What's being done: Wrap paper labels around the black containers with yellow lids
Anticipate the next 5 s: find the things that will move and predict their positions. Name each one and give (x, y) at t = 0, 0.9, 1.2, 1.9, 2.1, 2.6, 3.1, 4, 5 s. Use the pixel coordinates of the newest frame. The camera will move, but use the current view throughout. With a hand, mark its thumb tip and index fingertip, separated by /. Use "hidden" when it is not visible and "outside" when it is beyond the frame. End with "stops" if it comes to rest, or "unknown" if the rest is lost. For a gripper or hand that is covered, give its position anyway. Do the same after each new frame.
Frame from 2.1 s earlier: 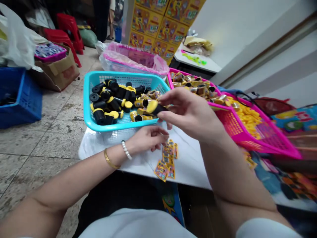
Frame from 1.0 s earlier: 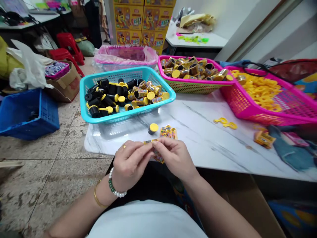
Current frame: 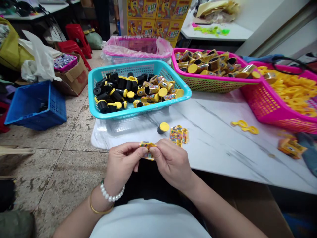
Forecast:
black container with yellow lid: (163, 128) (166, 130) (165, 131) (149, 139) (149, 138) (149, 139) (142, 135) (141, 124) (148, 95)
yellow printed paper label: (148, 149) (151, 131) (155, 130) (147, 139) (148, 138) (148, 140) (143, 135) (142, 123) (150, 95)
left hand: (148, 147)/(146, 147) (151, 129)/(144, 132) (148, 127)/(144, 126) (155, 139)/(152, 137) (156, 140)/(155, 138) (150, 127)/(150, 136) (144, 121)/(147, 135) (138, 117)/(145, 132) (150, 121)/(145, 108)
right hand: (153, 145)/(152, 153) (162, 132)/(165, 125) (160, 139)/(166, 128) (158, 142)/(154, 134) (156, 143)/(154, 135) (154, 141)/(151, 131) (149, 139)/(145, 136) (150, 133)/(146, 130) (158, 110)/(152, 100)

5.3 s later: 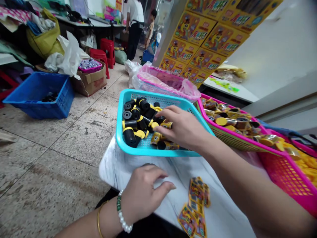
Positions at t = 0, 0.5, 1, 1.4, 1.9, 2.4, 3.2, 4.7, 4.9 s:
black container with yellow lid: hidden (161, 122) (197, 179) (207, 180) (207, 204) (198, 208) (191, 204) (195, 192) (190, 191)
yellow printed paper label: (187, 219) (187, 219) (187, 219) (205, 224) (189, 188) (181, 195) (170, 189) (180, 185) (177, 185)
left hand: (176, 186)/(172, 181) (170, 182)/(169, 181) (185, 208)/(185, 205) (193, 207)/(192, 210) (180, 188)/(182, 192) (177, 192)/(171, 196) (169, 191)/(165, 189) (185, 181)/(169, 179) (182, 181)/(169, 178)
right hand: (155, 128)/(156, 120) (162, 124)/(158, 118) (201, 179)/(193, 172) (213, 180)/(205, 174) (193, 186)/(188, 195) (183, 190)/(178, 195) (176, 188)/(174, 204) (190, 196)/(195, 187) (185, 198)/(189, 185)

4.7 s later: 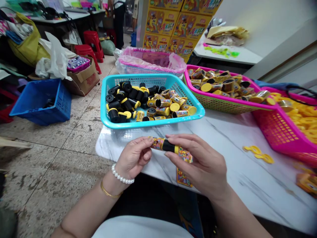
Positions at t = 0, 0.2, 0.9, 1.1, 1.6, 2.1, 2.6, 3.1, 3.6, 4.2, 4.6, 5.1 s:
black container with yellow lid: (170, 147) (167, 147) (159, 150) (162, 148) (166, 158) (163, 159) (163, 149) (166, 155) (163, 143) hidden hidden hidden
yellow printed paper label: (157, 143) (156, 145) (157, 149) (160, 148) (164, 157) (161, 158) (162, 148) (164, 154) (162, 143) hidden hidden hidden
black container with yellow lid: hidden hidden hidden hidden hidden hidden hidden hidden hidden (124, 112) (163, 112) (167, 140)
left hand: (158, 138)/(152, 143) (156, 139)/(152, 143) (163, 148)/(161, 144) (166, 153)/(166, 145) (169, 146)/(167, 154) (165, 143)/(160, 157) (172, 142)/(163, 151) (169, 143)/(166, 150) (171, 150)/(165, 147) (176, 164)/(169, 158) (183, 176)/(182, 174) (170, 167)/(168, 173)
right hand: (168, 151)/(168, 142) (164, 154)/(165, 142) (167, 156)/(167, 150) (167, 154)/(170, 147) (173, 160)/(172, 157) (167, 161)/(165, 156) (168, 160)/(172, 145) (172, 159)/(168, 148) (168, 149)/(167, 145) (128, 119)/(125, 115) (163, 116)/(164, 110) (172, 142)/(169, 139)

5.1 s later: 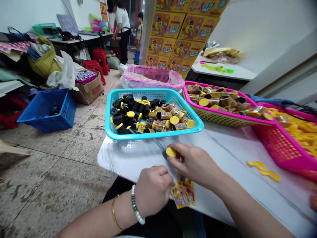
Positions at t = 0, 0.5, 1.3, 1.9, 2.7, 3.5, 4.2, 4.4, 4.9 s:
black container with yellow lid: (169, 153) (170, 155) (170, 155) (170, 155) (170, 155) (170, 155) (176, 155) (186, 160) (175, 159)
yellow printed paper label: hidden (187, 173) (180, 176) (169, 177) (158, 168) (154, 162) (154, 155) (158, 157) (159, 156)
left hand: (172, 183)/(170, 189) (175, 184)/(173, 188) (168, 175)/(174, 172) (166, 175)/(164, 174) (157, 168)/(154, 163) (159, 159)/(154, 161) (157, 153)/(151, 156) (161, 152)/(153, 155) (162, 153)/(155, 157)
right hand: (174, 157)/(171, 152) (197, 173)/(192, 167) (181, 175)/(180, 185) (169, 179)/(165, 186) (164, 168)/(164, 177) (182, 151)/(177, 149) (174, 155)/(167, 144) (185, 163)/(182, 146) (175, 164)/(176, 152)

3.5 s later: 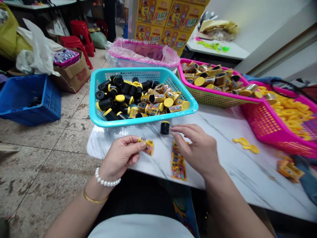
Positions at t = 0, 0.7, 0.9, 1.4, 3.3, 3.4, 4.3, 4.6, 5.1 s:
black container with yellow lid: (165, 128) (168, 137) (179, 141) (168, 141) (153, 130) (158, 125) (140, 134) (139, 135) (138, 137)
yellow printed paper label: (147, 146) (146, 139) (151, 140) (151, 140) (139, 125) (145, 121) (138, 133) (137, 135) (137, 136)
left hand: (151, 143)/(146, 144) (149, 136)/(143, 140) (153, 136)/(145, 139) (154, 136)/(147, 140) (157, 132)/(146, 120) (169, 130)/(152, 116) (147, 131)/(145, 127) (148, 139)/(144, 130) (135, 134)/(139, 140)
right hand: (175, 132)/(170, 131) (167, 137)/(160, 127) (178, 144)/(175, 127) (167, 146)/(169, 134) unknown

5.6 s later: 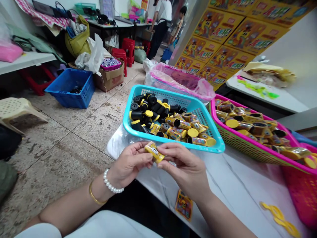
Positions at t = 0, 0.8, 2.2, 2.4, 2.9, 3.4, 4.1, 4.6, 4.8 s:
black container with yellow lid: (155, 153) (144, 157) hidden hidden hidden hidden hidden hidden hidden
yellow printed paper label: (154, 152) (143, 157) hidden hidden hidden hidden hidden hidden hidden
yellow printed paper label: hidden hidden (185, 204) (185, 204) (185, 204) (189, 206) (171, 183) (164, 178) (158, 170)
left hand: (156, 155)/(155, 147) (152, 155)/(152, 155) (158, 168)/(159, 172) (149, 151)/(151, 152) (146, 125)/(136, 112) unknown
right hand: (157, 161)/(158, 151) (153, 164)/(147, 154) (206, 154)/(201, 150) (204, 183)/(199, 181) (212, 193)/(206, 190) (189, 203)/(184, 203) (175, 186)/(176, 181) (166, 168)/(166, 179) (162, 163)/(161, 168)

